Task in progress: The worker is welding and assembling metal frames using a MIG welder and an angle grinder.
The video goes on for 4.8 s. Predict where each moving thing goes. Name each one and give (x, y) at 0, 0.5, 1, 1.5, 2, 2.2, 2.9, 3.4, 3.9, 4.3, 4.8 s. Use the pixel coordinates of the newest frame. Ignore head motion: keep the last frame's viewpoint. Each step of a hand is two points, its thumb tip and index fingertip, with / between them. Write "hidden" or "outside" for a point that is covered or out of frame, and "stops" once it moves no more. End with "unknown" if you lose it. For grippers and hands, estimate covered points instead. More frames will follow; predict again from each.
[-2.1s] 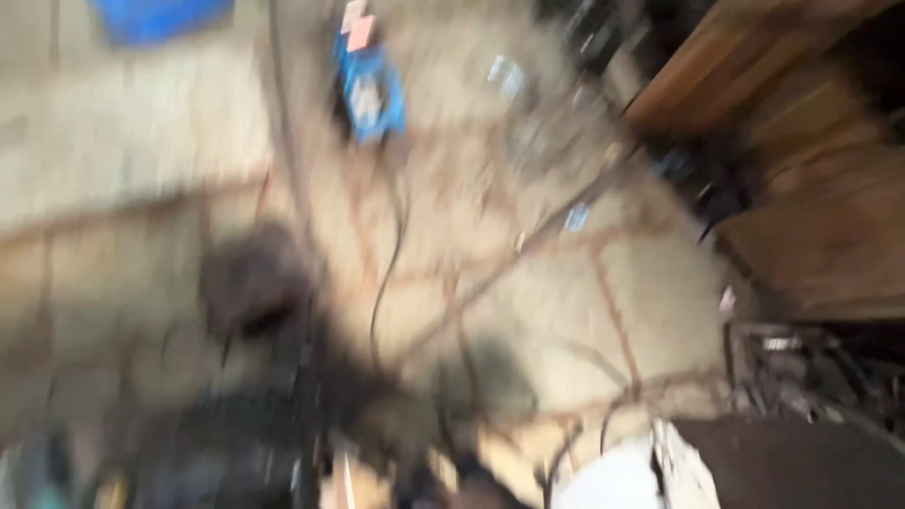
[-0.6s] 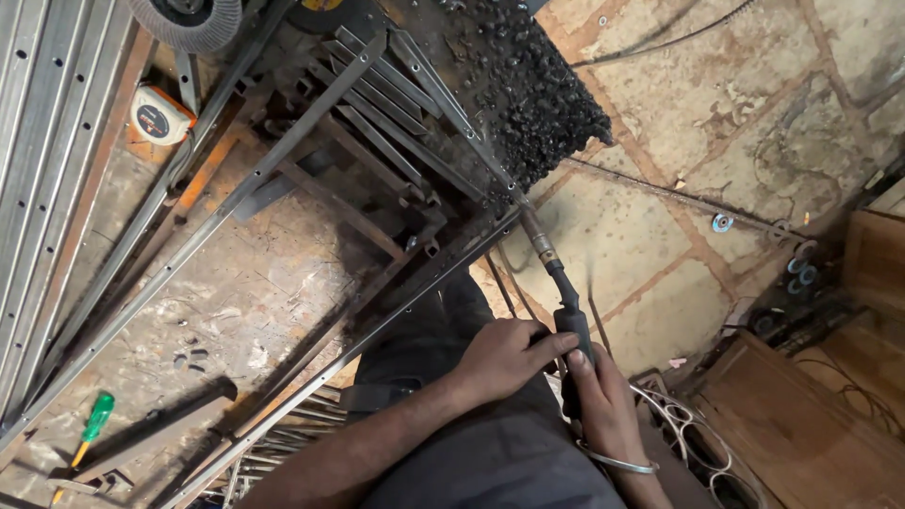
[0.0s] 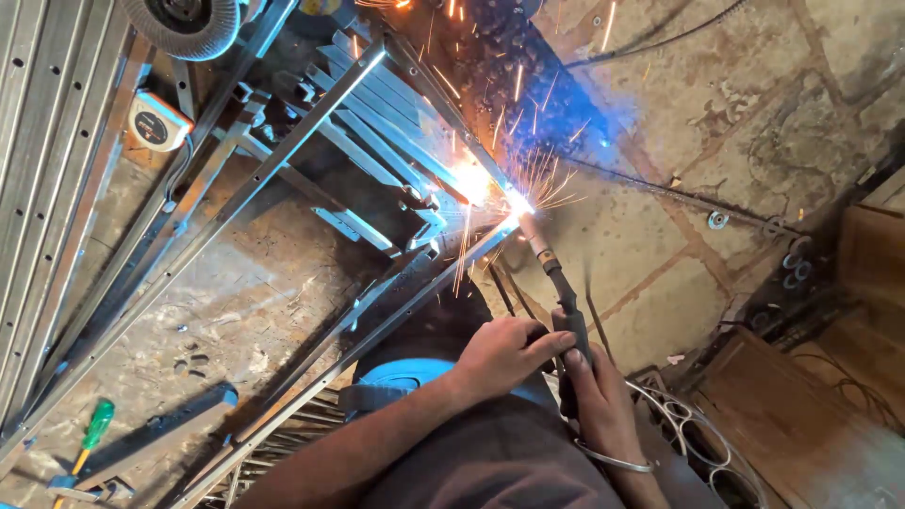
black MIG welding torch: (567, 317) (568, 316) (571, 318) (575, 316) (578, 316) (577, 315) (583, 314) (534, 284) (474, 204) (466, 190) (459, 181)
left hand: (567, 339)/(540, 354) (571, 340)/(538, 358) (572, 340)/(542, 355) (576, 341)/(550, 354) (576, 341)/(545, 357) (578, 341)/(551, 353) (575, 337)/(551, 351) (471, 266)/(468, 256) (424, 193)/(394, 162) (442, 201)/(427, 182) (443, 196)/(440, 189)
right hand: (573, 350)/(561, 343) (576, 350)/(563, 356) (576, 350)/(563, 355) (579, 350)/(566, 353) (580, 350)/(566, 353) (582, 349)/(567, 348) (580, 347)/(565, 338) (538, 317)/(529, 313) (478, 242)/(477, 260) (472, 231)/(471, 242) (459, 225)/(456, 238)

